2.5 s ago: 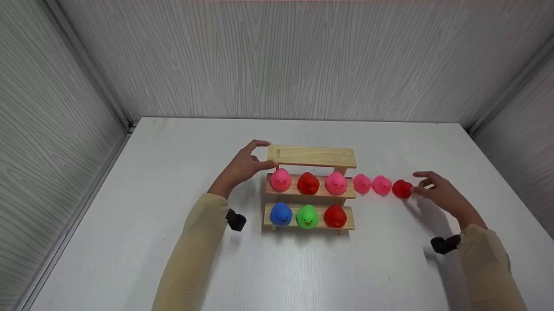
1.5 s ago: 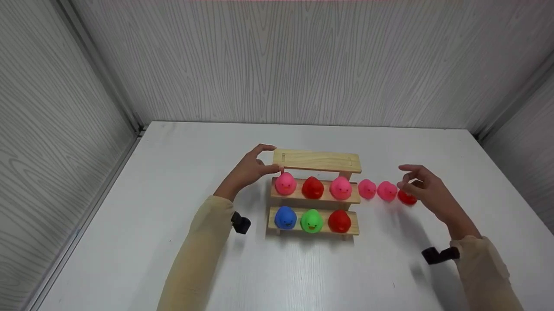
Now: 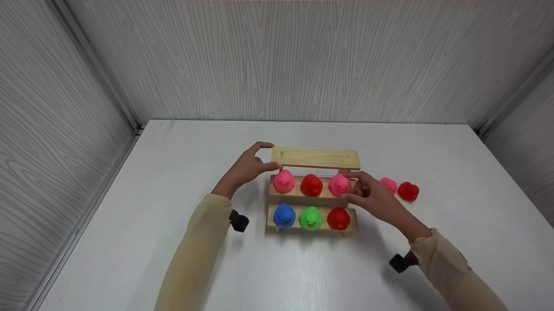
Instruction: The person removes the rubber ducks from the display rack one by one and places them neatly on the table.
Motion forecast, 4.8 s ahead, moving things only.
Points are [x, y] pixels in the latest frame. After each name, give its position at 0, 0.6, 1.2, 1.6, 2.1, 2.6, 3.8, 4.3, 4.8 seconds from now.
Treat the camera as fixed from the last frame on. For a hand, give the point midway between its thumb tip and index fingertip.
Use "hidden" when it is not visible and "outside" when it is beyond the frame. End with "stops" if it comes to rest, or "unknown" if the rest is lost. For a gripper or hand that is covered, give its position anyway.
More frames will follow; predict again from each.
pink rubber duck: [339, 185] [339, 185] [353, 186] [364, 187] [371, 194] [372, 201] [370, 206] stops
right hand: [339, 184] [340, 185] [352, 184] [363, 188] [372, 194] [373, 201] stops

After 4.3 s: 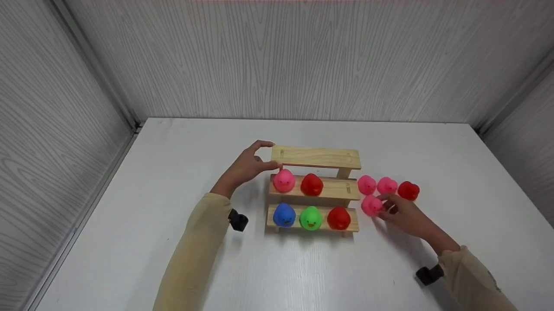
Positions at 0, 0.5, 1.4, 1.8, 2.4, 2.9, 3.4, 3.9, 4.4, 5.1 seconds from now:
red rubber duck: [312, 184] [312, 184] [312, 184] [312, 184] [312, 184] [312, 184] [312, 184] [311, 185] [313, 185] [329, 186]
right hand: [372, 204] [372, 203] [364, 189] [353, 184] [333, 182] [318, 181] [313, 181] [312, 182] [313, 183] [329, 185]

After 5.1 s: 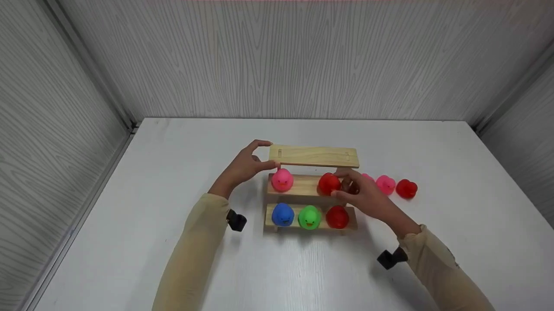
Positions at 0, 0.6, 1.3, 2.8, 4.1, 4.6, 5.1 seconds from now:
red rubber duck: [328, 184] [349, 184] [380, 184] [397, 199] [391, 205] stops
right hand: [328, 183] [349, 183] [380, 184] [396, 200] [390, 204] [394, 199] [392, 193]

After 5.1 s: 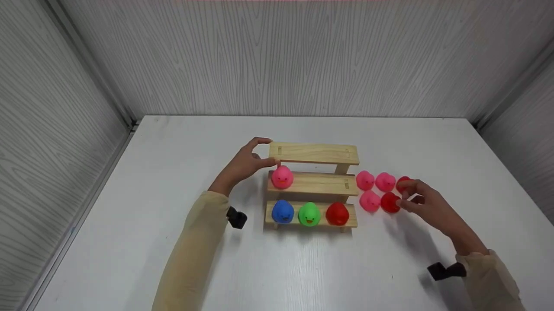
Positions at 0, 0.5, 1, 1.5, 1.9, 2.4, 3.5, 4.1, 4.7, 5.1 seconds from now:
pink rubber duck: [282, 177] [282, 177] [282, 177] [282, 177] [282, 177] [282, 177] [281, 177] [281, 178] [285, 179] [299, 180]
right hand: [392, 190] [375, 180] [358, 174] [328, 173] [310, 171] [291, 169] [279, 173] [279, 175] [284, 175] [300, 177]

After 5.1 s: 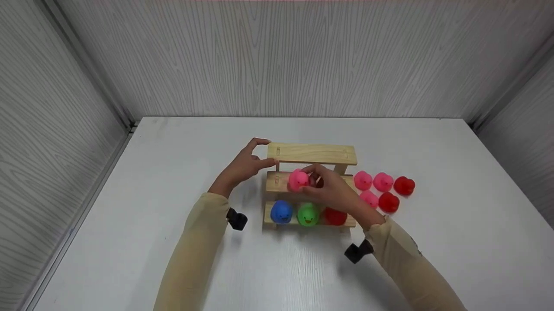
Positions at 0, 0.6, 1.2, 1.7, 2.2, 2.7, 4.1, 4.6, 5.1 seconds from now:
pink rubber duck: [298, 181] [325, 181] [357, 181] [383, 183] [396, 187] [407, 191] [411, 204] stops
right hand: [298, 178] [325, 180] [357, 180] [382, 182] [395, 185] [407, 190] [410, 202] stops

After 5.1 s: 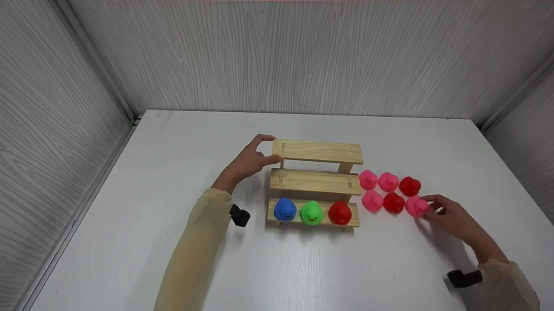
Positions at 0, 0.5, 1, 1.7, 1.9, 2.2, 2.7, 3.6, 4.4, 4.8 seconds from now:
red rubber duck: [339, 213] [339, 213] [339, 213] [339, 213] [339, 213] [339, 213] [339, 213] [340, 213] [360, 210] [373, 211]
right hand: [414, 203] [416, 196] [402, 196] [370, 201] [361, 202] [351, 206] [341, 210] [339, 213] [361, 212] [372, 213]

